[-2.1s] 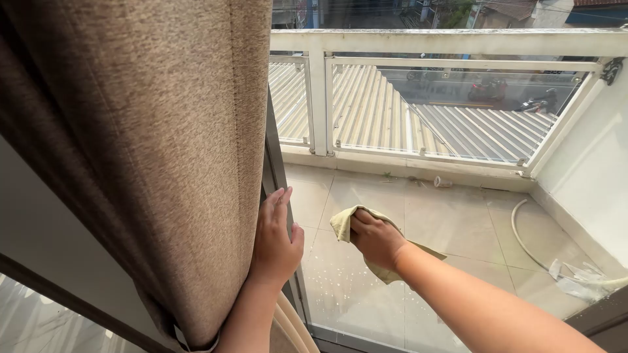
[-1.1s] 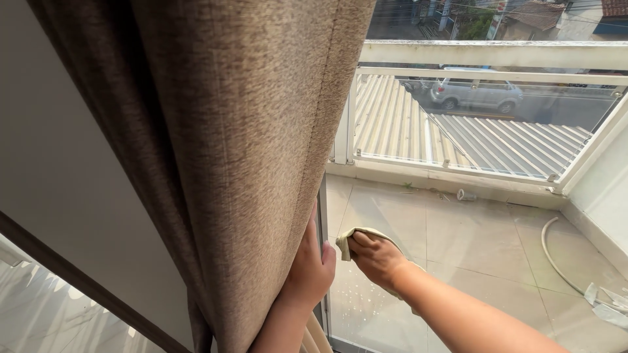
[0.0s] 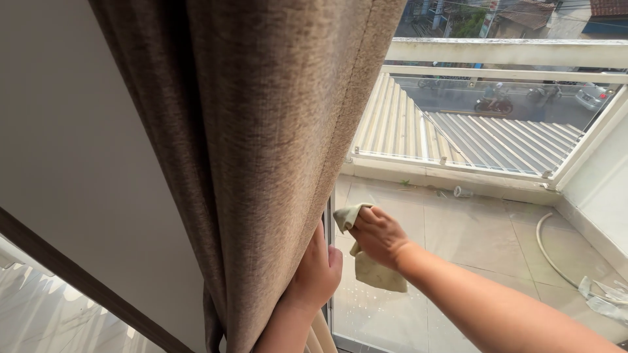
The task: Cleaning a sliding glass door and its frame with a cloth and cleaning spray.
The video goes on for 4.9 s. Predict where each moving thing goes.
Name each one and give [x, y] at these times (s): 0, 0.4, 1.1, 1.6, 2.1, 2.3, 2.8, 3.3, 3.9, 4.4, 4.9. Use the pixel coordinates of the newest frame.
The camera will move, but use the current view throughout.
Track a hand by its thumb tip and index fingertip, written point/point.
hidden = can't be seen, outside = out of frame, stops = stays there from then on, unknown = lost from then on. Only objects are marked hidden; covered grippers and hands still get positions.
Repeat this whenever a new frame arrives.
yellow-green cleaning cloth: [365, 250] [361, 189] [395, 265] [460, 192] [442, 259] [494, 204] [483, 244] [589, 234] [582, 277] outside [622, 294]
left hand: [333, 246]/[314, 206] [341, 239]/[318, 200] [356, 237]/[334, 197] [372, 230]/[351, 209] [383, 221]/[380, 177] [398, 214]/[392, 168] [448, 196]/[449, 144] [479, 208]/[485, 153] [545, 234]/[573, 171] [598, 232]/outside [619, 244]/outside
right hand: [356, 233]/[348, 227] [363, 159]/[354, 153] [399, 251]/[391, 248] [459, 181]/[454, 166] [455, 257]/[443, 253] [497, 198]/[490, 187] [498, 256]/[481, 247] [597, 222]/[588, 206] [577, 282]/[569, 264] outside outside

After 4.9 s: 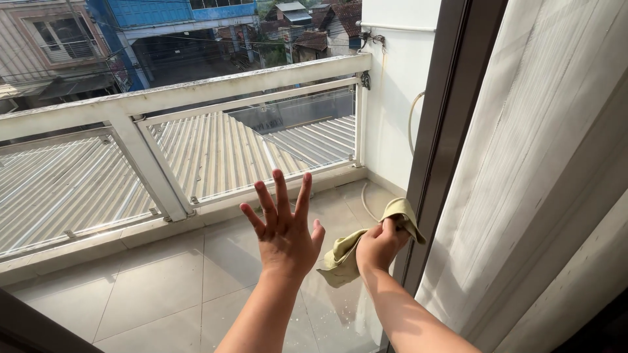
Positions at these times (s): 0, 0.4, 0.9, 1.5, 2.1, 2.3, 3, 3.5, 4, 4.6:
yellow-green cleaning cloth: [358, 245] [375, 224] [377, 244] [384, 233] [370, 290] [371, 263] [365, 291] [381, 243] [384, 247] [387, 212]
left hand: [318, 225]/[306, 176] [316, 223]/[309, 177] [318, 224]/[309, 182] [320, 234]/[315, 194] [323, 232]/[315, 193] [322, 232]/[318, 194] [313, 236]/[313, 194] [311, 234]/[311, 191] [312, 235]/[308, 190] [303, 236]/[303, 194]
right hand: [380, 224]/[381, 217] [400, 180]/[402, 190] [399, 222]/[399, 215] [400, 202]/[398, 212] [384, 266]/[391, 263] [384, 240]/[392, 237] [385, 264]/[391, 260] [403, 214]/[406, 207] [405, 223]/[407, 215] [408, 170]/[410, 161]

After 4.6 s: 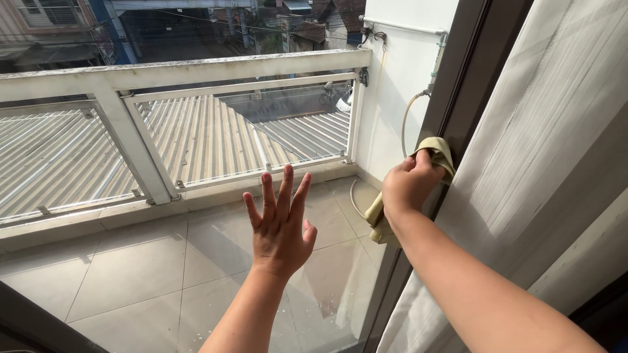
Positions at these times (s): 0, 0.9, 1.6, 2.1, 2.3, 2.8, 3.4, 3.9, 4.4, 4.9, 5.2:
yellow-green cleaning cloth: [388, 201] [374, 218] [373, 234] [257, 148] [221, 153] [186, 215] [114, 196] [119, 211] [67, 188] [156, 289] [57, 199]
left hand: [304, 220]/[308, 176] [296, 220]/[297, 171] [283, 217]/[285, 169] [147, 244]/[88, 211] [109, 262]/[37, 236] [95, 281]/[18, 271] [83, 290]/[7, 283] [79, 295]/[6, 278] [73, 298]/[4, 285] [68, 320]/outside [74, 320]/[31, 294]
right hand: [412, 159]/[415, 150] [404, 175]/[403, 175] [391, 198]/[391, 195] [236, 129]/[225, 112] [230, 175]/[204, 161] [203, 224]/[187, 222] [135, 218]/[117, 214] [139, 228]/[123, 222] [88, 210]/[72, 199] [172, 297]/[160, 286] [63, 219]/[42, 205]

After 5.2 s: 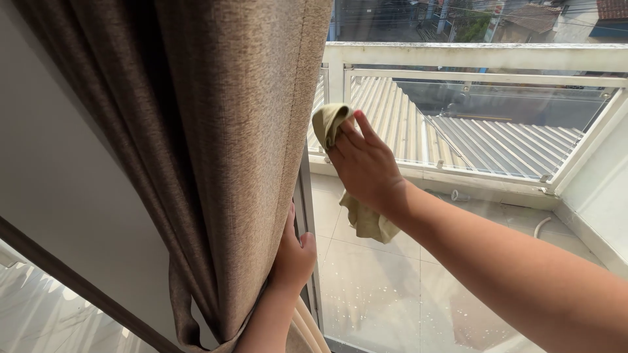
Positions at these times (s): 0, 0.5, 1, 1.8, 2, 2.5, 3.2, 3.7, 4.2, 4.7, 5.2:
yellow-green cleaning cloth: [339, 142] [322, 182] [339, 196] [320, 241] [326, 173] [324, 255] [333, 267] [312, 234] [307, 184] [318, 242] [297, 225]
left hand: [304, 234]/[288, 203] [308, 237]/[291, 197] [314, 237]/[296, 212] [302, 244]/[293, 217] [299, 224]/[292, 202] [300, 220]/[299, 205] [338, 231]/[320, 195] [296, 200]/[285, 196] [311, 182]/[298, 174] [287, 208]/[278, 201] [279, 197]/[268, 181]
right hand: [337, 159]/[328, 144] [330, 204]/[321, 188] [340, 207]/[331, 195] [312, 245]/[311, 234] [311, 185]/[305, 170] [324, 255]/[320, 249] [332, 228]/[310, 220] [422, 221]/[400, 198] [417, 214]/[399, 189] [414, 208]/[394, 189] [419, 154]/[398, 134]

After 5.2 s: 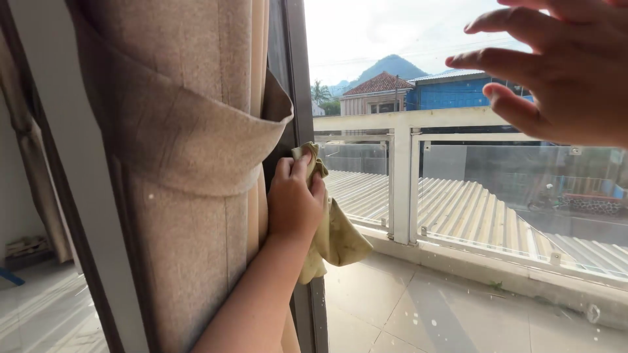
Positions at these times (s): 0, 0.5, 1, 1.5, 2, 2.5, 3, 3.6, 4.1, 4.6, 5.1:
yellow-green cleaning cloth: [329, 221] [314, 213] [324, 168] [328, 196] [332, 151] [340, 199] [352, 180] [335, 170] [353, 190] [371, 198] [386, 165]
left hand: [315, 176]/[307, 156] [305, 166]/[304, 143] [314, 94]/[312, 68] [321, 167]/[332, 144] [319, 98]/[321, 78] [329, 156]/[333, 141] [342, 129]/[345, 113] [330, 110]/[336, 96] [350, 150]/[357, 135] [365, 139]/[372, 119] [381, 124]/[393, 101]
right hand: [489, 87]/[455, 57] [466, 66]/[443, 29] [480, 83]/[449, 36] [482, 74]/[455, 28] [480, 81]/[452, 32] [503, 129]/[473, 93] [498, 137]/[474, 95] [501, 137]/[478, 95] [512, 123]/[487, 80] [598, 95]/[581, 52] [594, 101]/[587, 51]

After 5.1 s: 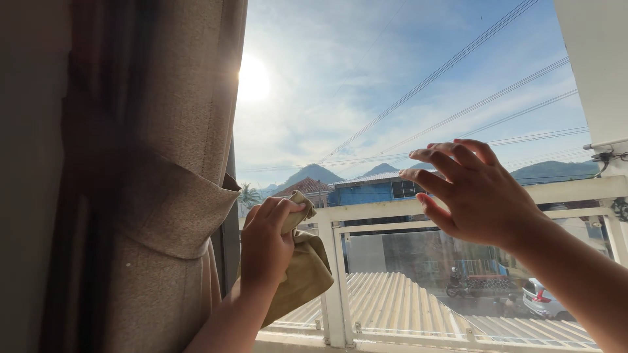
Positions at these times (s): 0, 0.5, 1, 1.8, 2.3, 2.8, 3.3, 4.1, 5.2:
yellow-green cleaning cloth: [299, 260] [307, 322] [319, 212] [320, 312] [363, 221] [376, 276] [401, 313] [429, 241] [446, 209]
left hand: [291, 224]/[298, 206] [311, 295]/[305, 292] [314, 162]/[322, 145] [377, 302]/[386, 288] [357, 157]/[369, 140] [383, 273]/[395, 250] [398, 255]/[410, 235] [424, 212]/[432, 189] [448, 157]/[456, 127]
right hand: [421, 201]/[408, 172] [423, 196]/[406, 166] [419, 198]/[405, 174] [456, 186]/[446, 165] [491, 191]/[478, 164] [487, 190]/[472, 162] [523, 224]/[494, 190] [551, 213]/[523, 186] [590, 204]/[568, 168]

